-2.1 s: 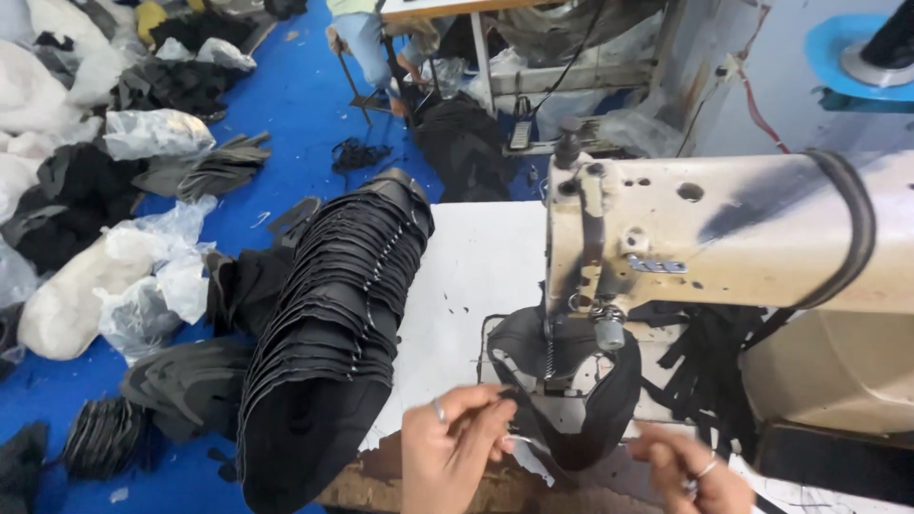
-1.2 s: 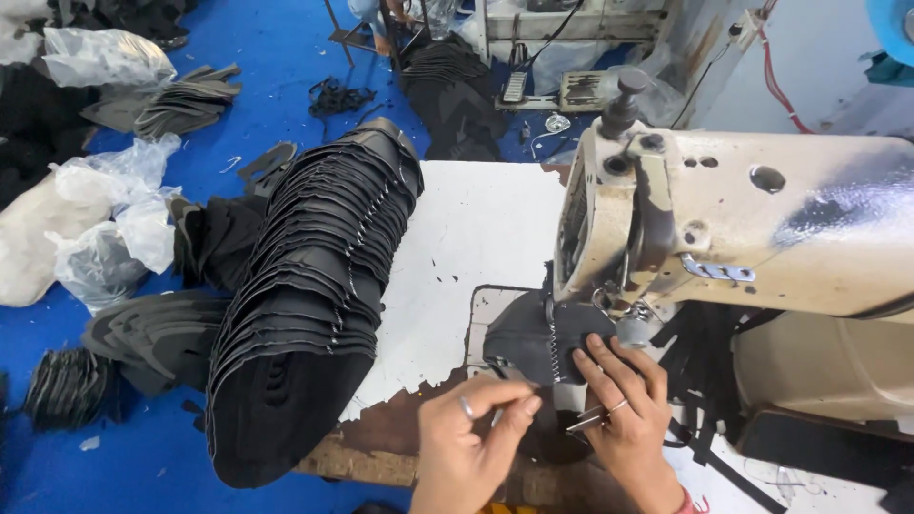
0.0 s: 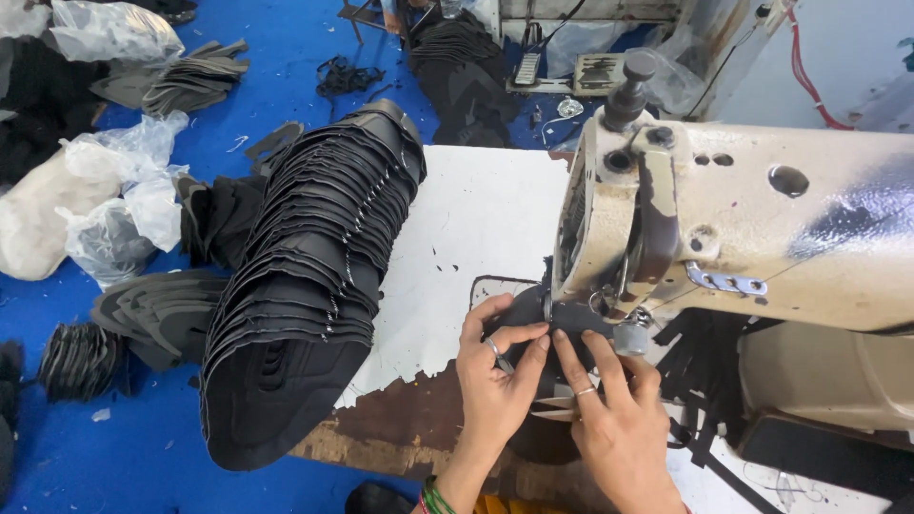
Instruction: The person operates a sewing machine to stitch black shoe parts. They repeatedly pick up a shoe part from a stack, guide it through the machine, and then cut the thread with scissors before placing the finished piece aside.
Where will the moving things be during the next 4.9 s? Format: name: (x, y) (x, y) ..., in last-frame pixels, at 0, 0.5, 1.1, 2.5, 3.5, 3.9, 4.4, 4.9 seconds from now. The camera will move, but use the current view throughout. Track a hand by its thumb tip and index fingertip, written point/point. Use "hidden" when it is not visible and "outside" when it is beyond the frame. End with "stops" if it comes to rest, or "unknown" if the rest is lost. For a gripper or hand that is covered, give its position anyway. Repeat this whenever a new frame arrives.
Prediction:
black shoe upper with white seam: (550, 357) (550, 353) (548, 352) (555, 347) (554, 337) (549, 339) (545, 333) (553, 342)
small metal scissors: (560, 408) (553, 408) (542, 405) (562, 395) (582, 405) (575, 395) (572, 406) (577, 387)
black webbing strip: (548, 371) (548, 367) (545, 370) (550, 358) (553, 394) (550, 388) (546, 387) (554, 377)
left hand: (542, 341)/(540, 329) (543, 332)/(530, 295) (540, 336)/(530, 296) (550, 320)/(544, 271) (545, 374)/(558, 358) (542, 365)/(559, 353) (540, 361)/(555, 352) (548, 343)/(561, 335)
right hand: (594, 411)/(558, 341) (586, 401)/(557, 339) (578, 390)/(557, 336) (579, 372)/(565, 323) (581, 361)/(574, 334) (577, 367)/(570, 331) (579, 375)/(568, 332) (584, 362)/(572, 320)

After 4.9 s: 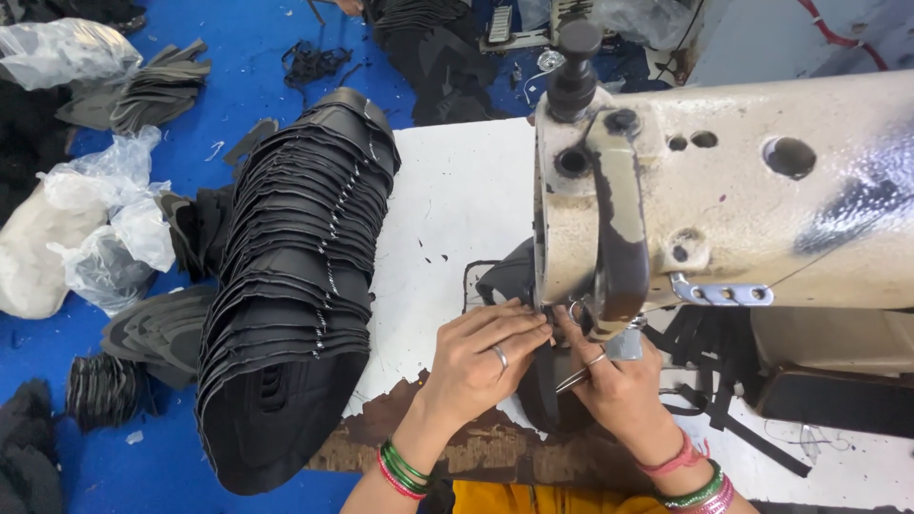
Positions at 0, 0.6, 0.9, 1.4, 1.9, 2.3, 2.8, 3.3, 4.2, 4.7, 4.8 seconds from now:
black shoe upper with white seam: (540, 340) (546, 337) (540, 348) (502, 307) (503, 296) (503, 296) (534, 333) (537, 338) (514, 320) (518, 315) (520, 315)
small metal scissors: (574, 380) (573, 381) (632, 390) (570, 396) (565, 387) (575, 381) hidden hidden (562, 415) stops
black webbing strip: (547, 374) (549, 352) hidden hidden hidden hidden (529, 321) (537, 326) stops
left hand: (535, 340)/(547, 332) (504, 248)/(507, 222) (524, 295)/(527, 298) (521, 308)/(502, 279) (523, 301)/(505, 266) (500, 298)/(482, 283) (498, 351)/(508, 325) (501, 354)/(509, 328) (509, 358)/(502, 325) (506, 349)/(508, 327) (507, 350)/(508, 327)
right hand: (580, 351)/(559, 311) (583, 346)/(561, 309) (608, 352)/(607, 336) (602, 389)/(554, 315) (596, 385)/(558, 307) (594, 383)/(562, 315) (654, 313)/(654, 292) (626, 300)/(628, 293) (583, 387)/(554, 344) (582, 413)/(553, 344) (583, 415)/(553, 344)

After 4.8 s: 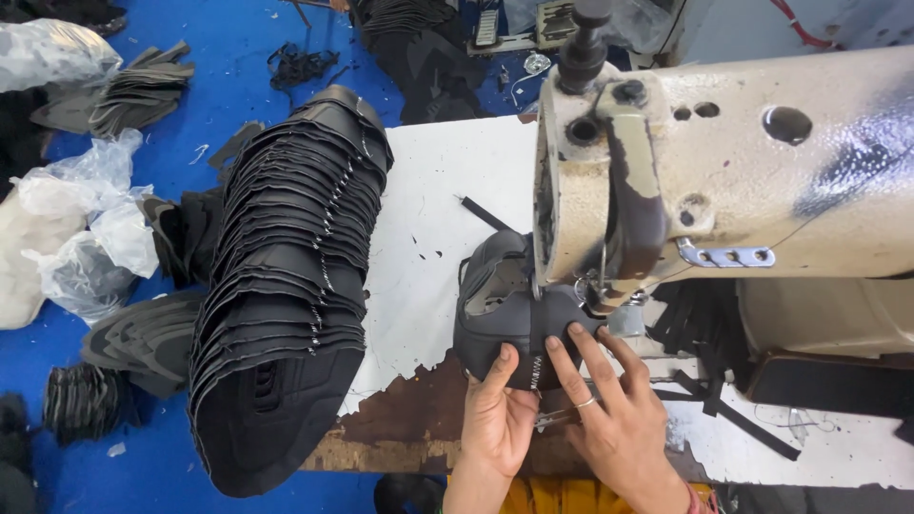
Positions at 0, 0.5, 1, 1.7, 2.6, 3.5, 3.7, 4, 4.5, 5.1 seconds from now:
black shoe upper with white seam: (517, 314) (525, 309) (515, 303) (506, 288) (477, 262) (530, 242) (509, 235) (461, 255) (464, 271) (502, 289)
small metal scissors: (557, 418) (559, 410) (557, 402) (574, 370) hidden (632, 377) (675, 417) (695, 414) (691, 407) hidden
black webbing strip: (537, 320) (548, 312) (542, 307) hidden (485, 187) (535, 187) hidden hidden hidden (512, 232)
left hand: (505, 348)/(505, 327) (507, 338)/(504, 316) (508, 335)/(501, 307) (510, 312)/(497, 284) (494, 320)/(492, 315) (521, 252)/(516, 231) (534, 229)/(525, 207) (477, 304)/(480, 279) (498, 264)/(501, 254) (497, 387)/(498, 383)
right hand: (581, 412)/(551, 341) (582, 403)/(551, 330) (586, 405)/(548, 327) (592, 359)/(575, 310) (598, 298)/(594, 288) (625, 377)/(625, 354) (672, 423)/(673, 386) (693, 436)/(702, 388) (678, 396)/(682, 373) (600, 386)/(603, 380)

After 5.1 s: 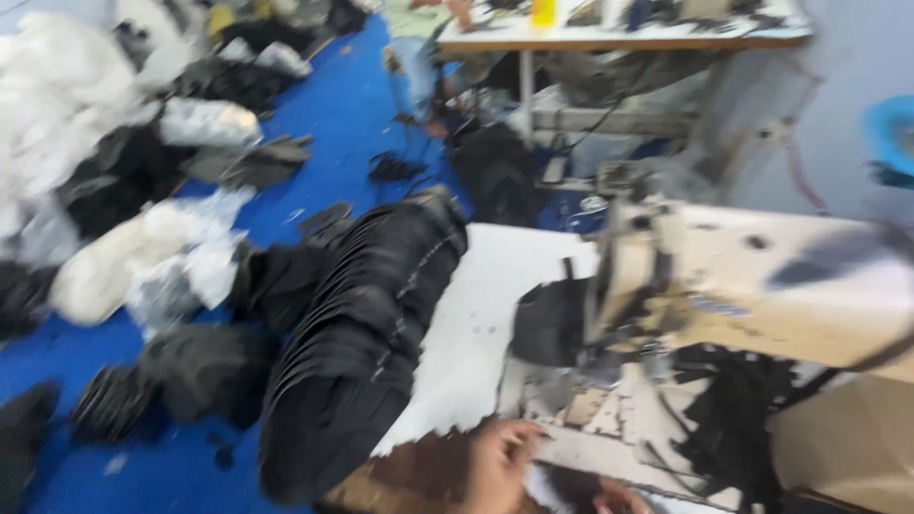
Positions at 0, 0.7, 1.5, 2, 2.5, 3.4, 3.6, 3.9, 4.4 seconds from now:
black shoe upper with white seam: (554, 323) (554, 323) (554, 323) (554, 323) (554, 323) (554, 323) (554, 323) (557, 282) hidden
black shoe upper with white seam: (326, 435) (338, 450) outside outside (605, 445) (578, 397) (572, 404) (584, 404) (584, 404)
left hand: (535, 434)/(536, 431) (322, 420)/(282, 400) outside outside (579, 415)/(581, 416) (558, 351)/(563, 353) (555, 354)/(558, 354) (572, 285)/(557, 256) (557, 259)/(559, 250)
right hand: (624, 483)/(627, 477) (673, 482)/(672, 469) outside outside (630, 425)/(627, 409) (635, 411)/(642, 349) (645, 428)/(638, 382) (707, 400)/(701, 378) (672, 319)/(643, 293)

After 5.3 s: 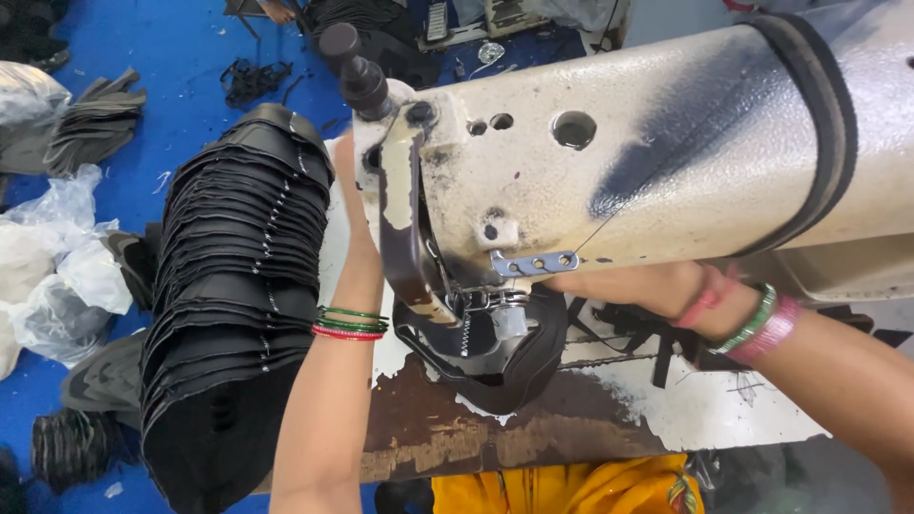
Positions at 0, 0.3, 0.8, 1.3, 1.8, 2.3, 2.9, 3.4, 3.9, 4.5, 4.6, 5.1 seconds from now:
black shoe upper with white seam: (480, 343) (480, 343) (480, 343) (480, 343) (477, 346) (478, 347) (466, 358) (475, 348) (472, 347) (465, 347) (465, 346) (472, 339)
small metal scissors: hidden (589, 284) (675, 296) (547, 441) (501, 409) (496, 407) (487, 402) (478, 401) (466, 396) (477, 392) (482, 387) (506, 395)
black webbing strip: hidden hidden (555, 363) (442, 405) (471, 368) (474, 361) (470, 367) (470, 360) (466, 359) (466, 359) (469, 357) (473, 350)
left hand: (381, 143)/(386, 123) (382, 140)/(364, 108) (553, 410)/(544, 376) (439, 391)/(425, 383) (455, 343)/(449, 341) (456, 329)/(444, 336) (442, 328)/(393, 282) (458, 325)/(444, 281) (461, 316)/(455, 272) (461, 316)/(455, 263) (461, 316)/(451, 261) (449, 348)/(433, 294)
right hand: (544, 277)/(514, 231) (582, 289)/(590, 265) (616, 325)/(617, 314) (509, 406)/(508, 358) (508, 362)/(485, 342) (516, 377)/(474, 335) (523, 390)/(468, 330) (514, 383)/(471, 327) (495, 377)/(474, 323) (512, 375)/(471, 318) (514, 371)/(472, 313) (522, 361)/(479, 321)

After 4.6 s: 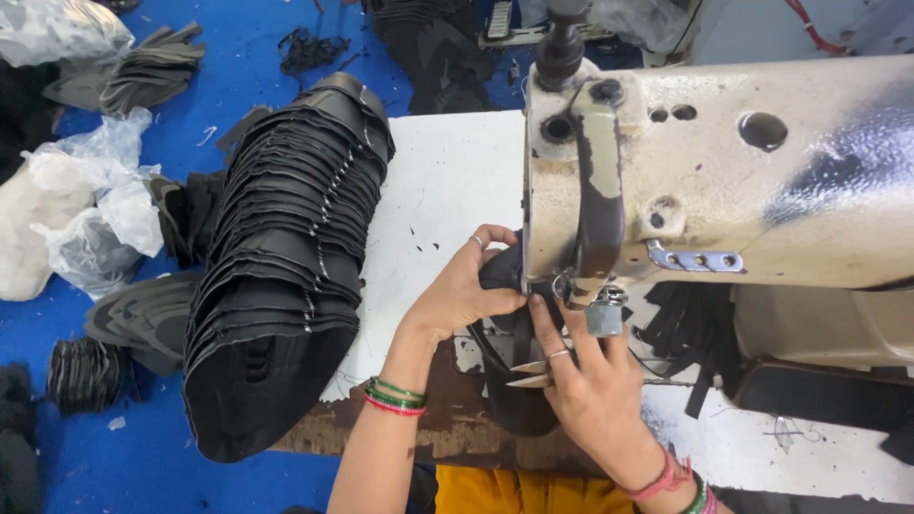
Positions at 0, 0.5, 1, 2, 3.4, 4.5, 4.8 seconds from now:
black shoe upper with white seam: (517, 331) (525, 326) (517, 327) (525, 321) (490, 298) (506, 308) (504, 306)
small metal scissors: (534, 374) (558, 385) (566, 397) (554, 360) (563, 370) (557, 411) (555, 423)
black webbing strip: (523, 343) (528, 336) (527, 379) (524, 351) hidden (507, 308) (520, 314)
left hand: (521, 300)/(515, 245) (504, 330)/(498, 273) (519, 352)/(527, 339) (509, 320)/(524, 306) (495, 294)/(476, 268) (477, 322)/(481, 312) (503, 348)/(493, 316)
right hand: (565, 364)/(538, 298) (574, 356)/(543, 307) (571, 339)/(551, 320) (563, 344)/(553, 306) (590, 355)/(541, 296) (614, 298)/(611, 285) (551, 378)/(539, 346)

